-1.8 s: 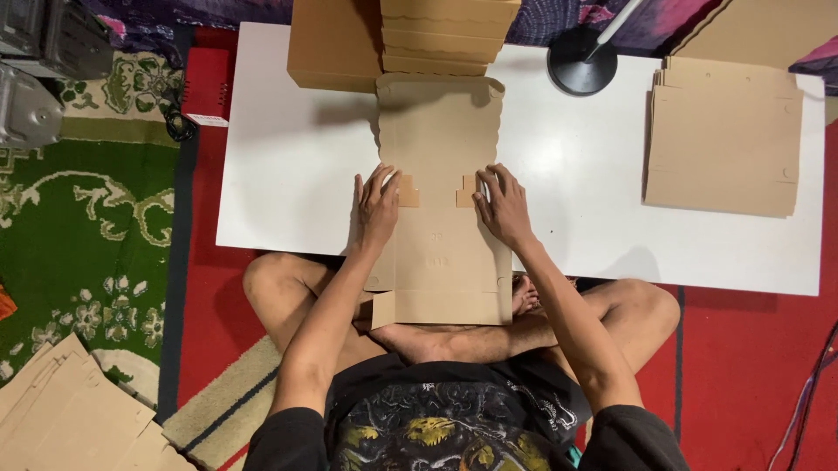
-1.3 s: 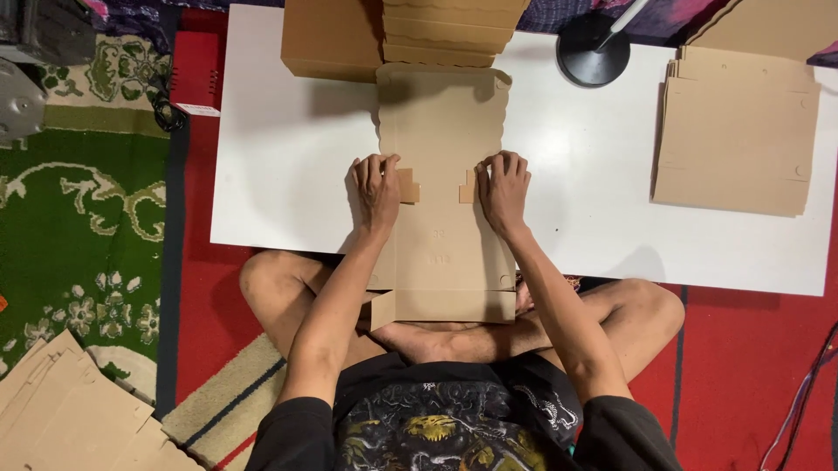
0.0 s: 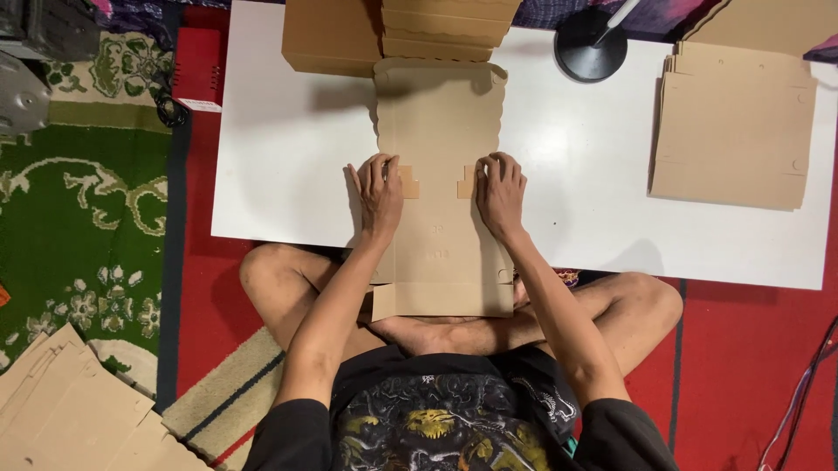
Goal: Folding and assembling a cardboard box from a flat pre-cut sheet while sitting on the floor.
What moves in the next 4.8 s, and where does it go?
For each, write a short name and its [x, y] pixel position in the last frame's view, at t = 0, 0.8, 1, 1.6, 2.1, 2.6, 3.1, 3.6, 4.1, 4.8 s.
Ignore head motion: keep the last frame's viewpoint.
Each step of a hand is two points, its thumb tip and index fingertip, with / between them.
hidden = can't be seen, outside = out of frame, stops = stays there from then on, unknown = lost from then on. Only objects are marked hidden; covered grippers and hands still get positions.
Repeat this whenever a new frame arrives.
left hand: [396, 173]/[397, 160] [401, 166]/[399, 158] [400, 175]/[399, 159] [399, 167]/[392, 167] [396, 188]/[396, 166] [399, 166]/[390, 155] [396, 196]/[388, 167] [382, 244]/[355, 219] [374, 236]/[355, 217] [382, 298]/[375, 271]
right hand: [478, 170]/[481, 163] [480, 168]/[484, 169] [479, 174]/[480, 163] [477, 168]/[483, 171] [475, 185]/[477, 164] [473, 162]/[480, 165] [468, 191]/[473, 168] [506, 221]/[523, 203] [511, 234]/[521, 220] [500, 286]/[510, 273]

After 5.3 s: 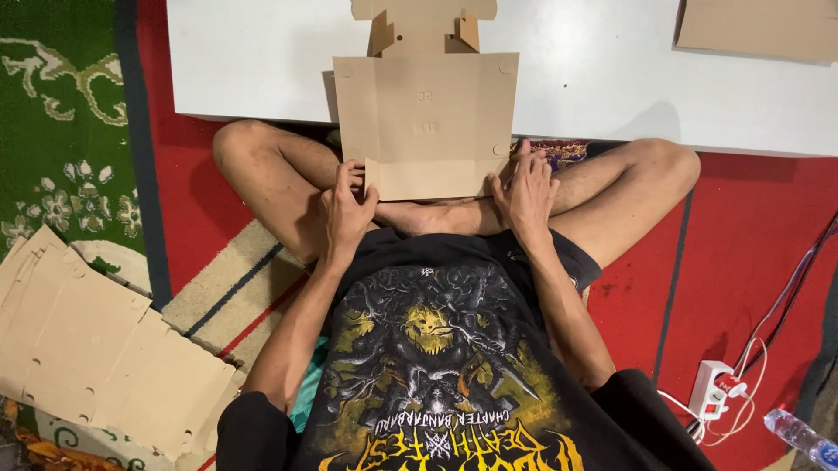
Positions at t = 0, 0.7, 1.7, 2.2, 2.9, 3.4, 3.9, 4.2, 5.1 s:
brown cardboard box blank with scalloped lid: [424, 65] [426, 74] [429, 66] [416, 57] [433, 59] [436, 57] [437, 63] [435, 48] outside
left hand: [370, 187]/[359, 162] [375, 164]/[369, 170] [446, 178]/[456, 171] [432, 189]/[441, 184] [432, 193]/[439, 195] [433, 192]/[439, 191] [439, 182]/[446, 182] [442, 170]/[449, 171] [449, 122]/[456, 120]
right hand: [489, 177]/[514, 158] [473, 183]/[517, 136] [506, 151]/[508, 151] [495, 26]/[512, 8] [527, 23]/[526, 18] [525, 36]/[520, 36] [525, 30]/[523, 29] [525, 13]/[524, 6] outside

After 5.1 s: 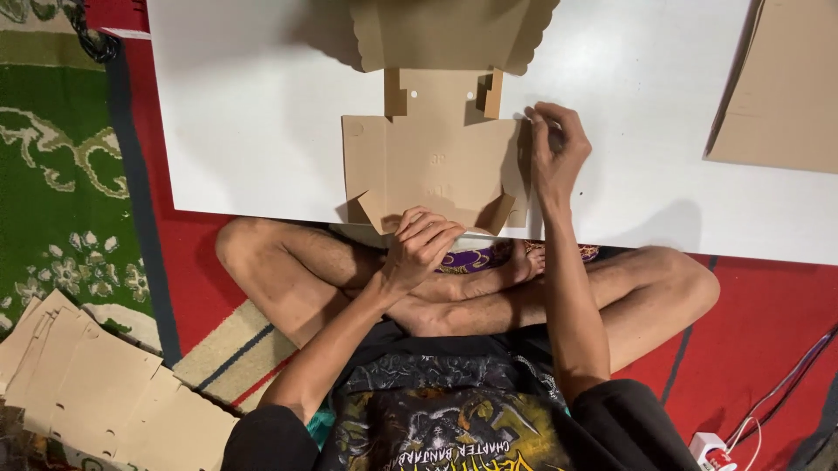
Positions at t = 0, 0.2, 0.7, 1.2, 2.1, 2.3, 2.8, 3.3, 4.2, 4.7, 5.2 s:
brown cardboard box blank with scalloped lid: [439, 115] [438, 111] [449, 118] [447, 121] [434, 152] [432, 153] [428, 158] stops
left hand: [456, 230]/[462, 230] [453, 228]/[460, 226] [484, 227]/[510, 197] [476, 228]/[493, 211] [437, 255]/[439, 219] [435, 245]/[442, 213] [448, 255]/[431, 218] [447, 252]/[431, 217] [441, 249]/[424, 216] stops
right hand: [538, 115]/[534, 106] [546, 168]/[547, 161] [514, 217]/[528, 209] [504, 221]/[530, 207] [462, 240]/[453, 235] [458, 236]/[447, 234] [450, 239]/[443, 236] [446, 238]/[440, 234] [440, 238]/[434, 237] [437, 242]/[429, 238] [439, 236]/[429, 231]

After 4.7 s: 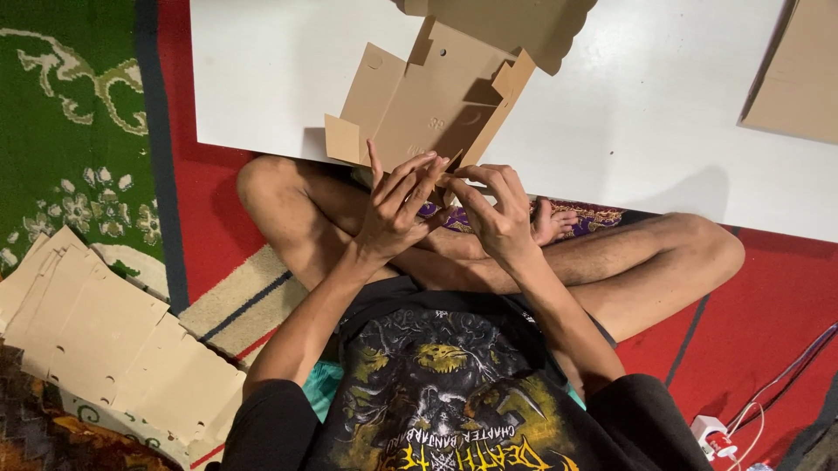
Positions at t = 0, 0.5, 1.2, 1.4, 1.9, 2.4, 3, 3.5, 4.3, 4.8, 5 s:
brown cardboard box blank with scalloped lid: [452, 88] [451, 89] [457, 87] [461, 86] [464, 88] [464, 88] [468, 87] [467, 85] [472, 87] stops
left hand: [460, 201]/[443, 159] [459, 199]/[445, 161] [451, 200]/[458, 191] [469, 200]/[475, 196] [484, 201]/[492, 197] [480, 186]/[481, 177] [497, 188]/[496, 184] [490, 189]/[492, 188] [494, 214]/[504, 181] [504, 216]/[508, 196] [507, 215]/[514, 194]
right hand: [456, 185]/[447, 180] [459, 179]/[449, 172] [501, 181]/[493, 165] [523, 183]/[518, 181] [511, 189]/[509, 189] [512, 190]/[509, 191] [507, 189]/[504, 192] [516, 188]/[509, 188] [520, 205]/[520, 174] [528, 203]/[531, 170] [546, 213]/[537, 170]

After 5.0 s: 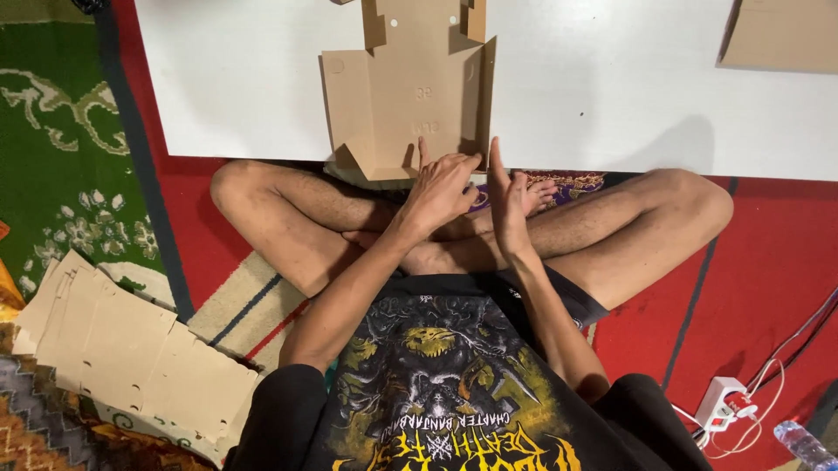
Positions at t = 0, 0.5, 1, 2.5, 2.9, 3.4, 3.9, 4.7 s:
brown cardboard box blank with scalloped lid: [422, 62] [424, 60] [424, 64] [424, 61] [433, 65] [437, 69] [431, 76] [422, 89]
left hand: [472, 192]/[478, 171] [466, 185]/[469, 138] [343, 164]/[316, 145] [378, 158]/[373, 189] [382, 154]/[391, 187] [395, 174]/[389, 155] [398, 168]/[402, 146] [418, 173]/[418, 152]
right hand: [514, 187]/[503, 145] [525, 162]/[522, 127] [479, 154]/[497, 155] [457, 167]/[476, 132] [421, 187]/[419, 165] [423, 189]/[405, 170] [418, 188]/[427, 148] [426, 188]/[450, 140]

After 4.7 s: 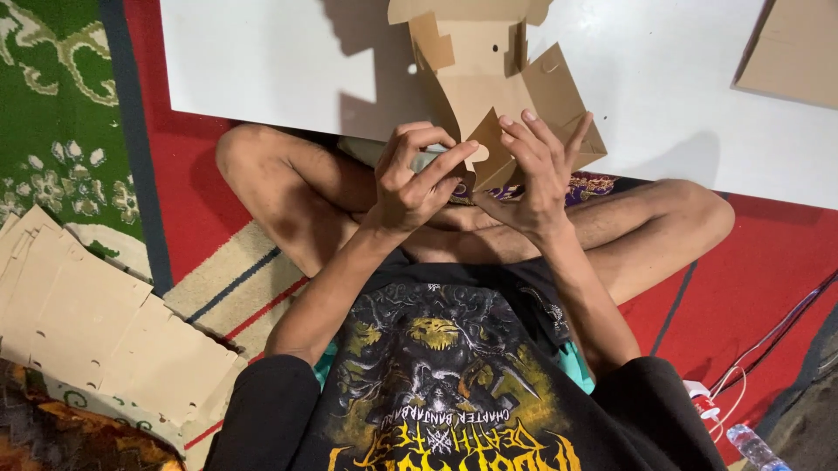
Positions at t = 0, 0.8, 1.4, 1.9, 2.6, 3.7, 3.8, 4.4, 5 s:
brown cardboard box blank with scalloped lid: [484, 79] [480, 91] [479, 93] [475, 96] [482, 111] [472, 109] stops
left hand: [473, 166]/[477, 145] [485, 210]/[481, 139] [474, 154]/[488, 130] [486, 207]/[479, 136] [470, 157]/[496, 149] [481, 150]/[492, 157] [481, 151]/[492, 158] [460, 155]/[491, 163] [466, 151]/[490, 164]
right hand: [464, 181]/[501, 135] [467, 192]/[495, 130] [467, 189]/[500, 120] [470, 185]/[508, 142] [483, 190]/[509, 149] [479, 214]/[516, 152] [479, 216]/[516, 153] [472, 219]/[507, 161] [469, 221]/[499, 162]

